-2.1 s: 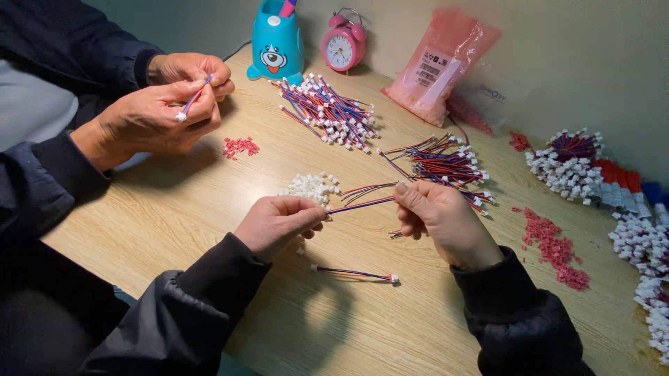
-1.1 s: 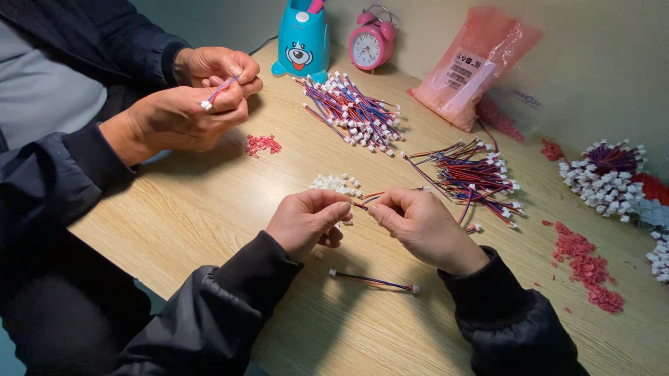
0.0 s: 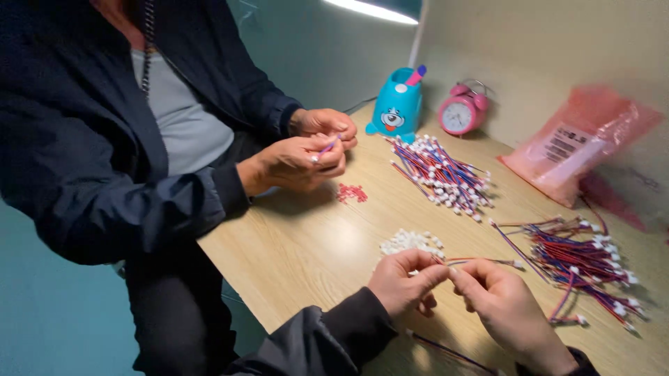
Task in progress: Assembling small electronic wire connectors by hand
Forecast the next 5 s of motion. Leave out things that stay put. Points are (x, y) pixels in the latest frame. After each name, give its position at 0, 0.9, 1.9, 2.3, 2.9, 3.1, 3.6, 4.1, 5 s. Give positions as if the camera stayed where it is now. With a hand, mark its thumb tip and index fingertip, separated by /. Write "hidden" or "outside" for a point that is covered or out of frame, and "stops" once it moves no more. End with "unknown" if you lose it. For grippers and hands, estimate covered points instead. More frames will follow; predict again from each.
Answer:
purple and orange wire harness: (452, 268) (448, 265) (444, 256) (441, 261) (441, 258) (440, 260) (440, 260) (444, 265) (435, 256)
left hand: (443, 266)/(439, 270) (436, 256)/(436, 263) (432, 258)/(430, 258) (433, 254)/(431, 256) (430, 252)/(430, 253) (433, 253)/(431, 254) (428, 252)/(430, 254) stops
right hand: (450, 273)/(454, 290) (451, 267)/(450, 281) (453, 261)/(450, 268) (453, 264)/(448, 269) (454, 263)/(449, 267) (452, 264)/(449, 266) (449, 261)/(446, 267) (455, 260)/(452, 267) (441, 264)/(433, 265)

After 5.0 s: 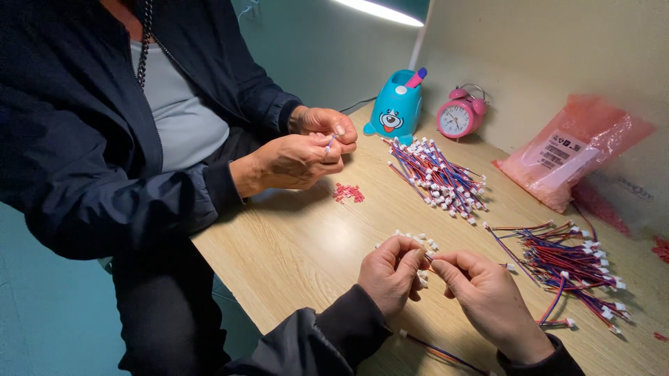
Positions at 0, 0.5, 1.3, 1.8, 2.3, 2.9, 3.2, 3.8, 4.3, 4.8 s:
purple and orange wire harness: (430, 258) (425, 251) (424, 256) (434, 256) (432, 300) (436, 238) (441, 235) (434, 221) stops
small white connector housing: hidden hidden hidden hidden hidden (408, 240) (437, 223) (416, 218) (419, 222) (421, 223)
left hand: (422, 252)/(424, 255) (423, 252)/(422, 250) (417, 250)/(419, 251) (385, 238)/(385, 231) (393, 315)/(397, 300) (405, 251)/(406, 255) (437, 218)/(443, 217) (415, 214)/(419, 212) (416, 218)/(421, 217) (419, 218)/(423, 216)
right hand: (435, 266)/(427, 267) (437, 260)/(429, 260) (432, 259)/(426, 261) (441, 261)/(436, 264) (438, 295)/(433, 293) (444, 247)/(444, 258) (443, 240)/(441, 245) (441, 225)/(438, 228) (437, 230)/(438, 235) (439, 231)/(439, 235)

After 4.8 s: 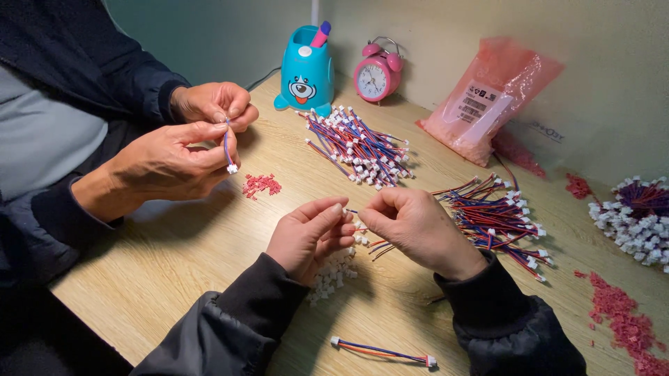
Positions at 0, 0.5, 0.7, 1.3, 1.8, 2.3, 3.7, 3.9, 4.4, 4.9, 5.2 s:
left hand: (340, 207)/(346, 202) (349, 215)/(351, 215) (347, 213)/(350, 212) (341, 209)/(347, 205) (342, 211)/(348, 205) (343, 211)/(349, 206) (348, 216)/(353, 209) (348, 215)/(351, 207) (352, 217)/(346, 197) stops

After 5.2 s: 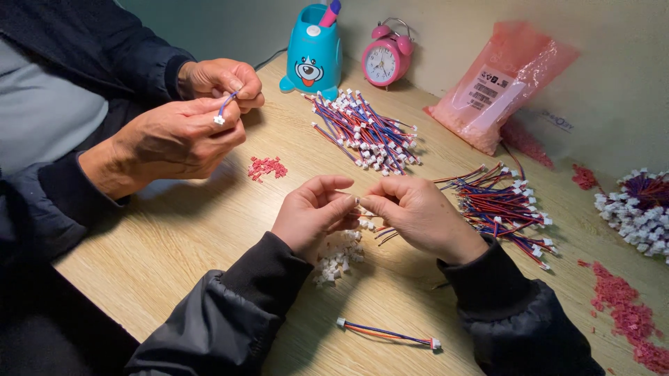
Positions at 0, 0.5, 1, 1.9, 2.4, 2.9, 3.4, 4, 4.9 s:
purple and orange wire harness: (361, 203) (358, 194) (360, 193) (361, 196) (359, 199) (389, 191) (385, 328) stops
purple and orange wire harness: (388, 234) (388, 234) (388, 234) (388, 234) (388, 234) (388, 234) (388, 234) (425, 209) (401, 223)
small white connector housing: (356, 200) (345, 193) (347, 194) (351, 197) (351, 197) (349, 192) (337, 334) stops
left hand: (355, 200)/(351, 184) (344, 191)/(345, 182) (344, 191)/(345, 181) (346, 194)/(347, 183) (348, 196)/(347, 183) (343, 195)/(341, 178) (338, 322)/(344, 311) (374, 259)/(385, 237) (372, 219)/(375, 218)
right hand: (364, 201)/(361, 206) (360, 203)/(357, 203) (365, 196)/(369, 198) (366, 197)/(374, 203) (359, 197)/(370, 205) (399, 207)/(402, 191) (465, 247)/(458, 238) (450, 211)/(455, 207) (420, 227)/(419, 192)

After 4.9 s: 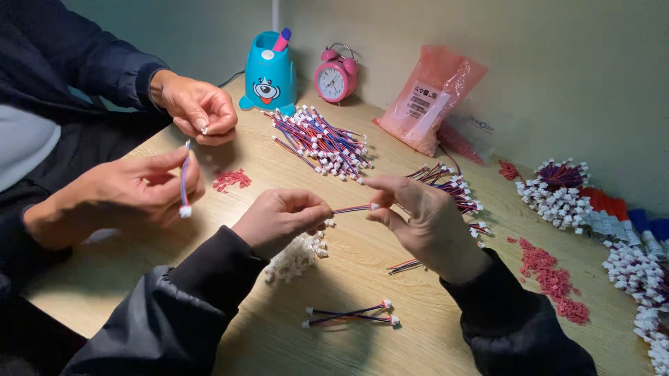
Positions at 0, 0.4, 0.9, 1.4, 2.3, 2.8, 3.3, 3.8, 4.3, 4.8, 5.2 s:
purple and orange wire harness: (350, 209) (331, 197) (294, 188) (288, 182) (303, 183) (301, 184) (301, 180) (299, 177) (306, 184) (329, 181) (331, 177)
left hand: (330, 215)/(334, 215) (312, 209)/(313, 210) (308, 201)/(310, 199) (308, 195)/(305, 200) (308, 203)/(309, 196) (305, 197)/(306, 198) (303, 191)/(304, 193) (299, 191)/(296, 189) (305, 192)/(307, 188) (319, 209)/(318, 199) (317, 206)/(311, 204)
right hand: (369, 215)/(364, 184) (353, 204)/(353, 179) (315, 197)/(319, 204) (325, 195)/(332, 205) (319, 192)/(322, 199) (317, 194)/(319, 200) (314, 193)/(316, 200) (315, 189)/(314, 189) (316, 192)/(315, 194) (332, 186)/(332, 187) (335, 182)/(333, 184)

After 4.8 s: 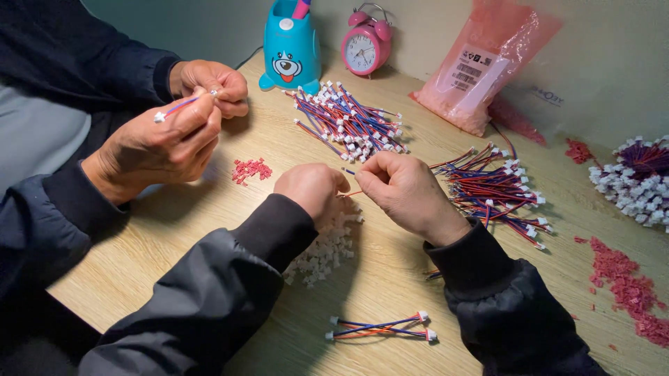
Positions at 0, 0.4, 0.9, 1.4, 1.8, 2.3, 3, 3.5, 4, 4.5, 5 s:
purple and orange wire harness: (353, 183) (360, 178) (350, 186) (346, 193) (347, 195) (345, 196) (347, 197) (345, 200) (347, 194) stops
small white connector housing: hidden hidden (331, 183) (334, 191) (336, 193) (337, 193) (339, 193) (341, 194) (338, 191) (327, 181) (338, 188)
left hand: (347, 200)/(345, 188) (345, 194)/(338, 192) (329, 182)/(336, 174) (329, 188)/(339, 182) (332, 190)/(340, 185) (333, 191)/(340, 184) (335, 191)/(338, 184) (337, 192)/(341, 186) (334, 190)/(340, 183) (323, 180)/(330, 180) (336, 189)/(336, 190)
right hand: (360, 177)/(360, 178) (363, 172)/(361, 174) (356, 186)/(356, 187) (351, 193)/(352, 196) (351, 195)/(355, 200) (350, 195)/(350, 200) (353, 197)/(355, 203) (350, 198)/(351, 199) (349, 196)/(350, 197) (352, 194)/(350, 193) (350, 192)/(347, 192)

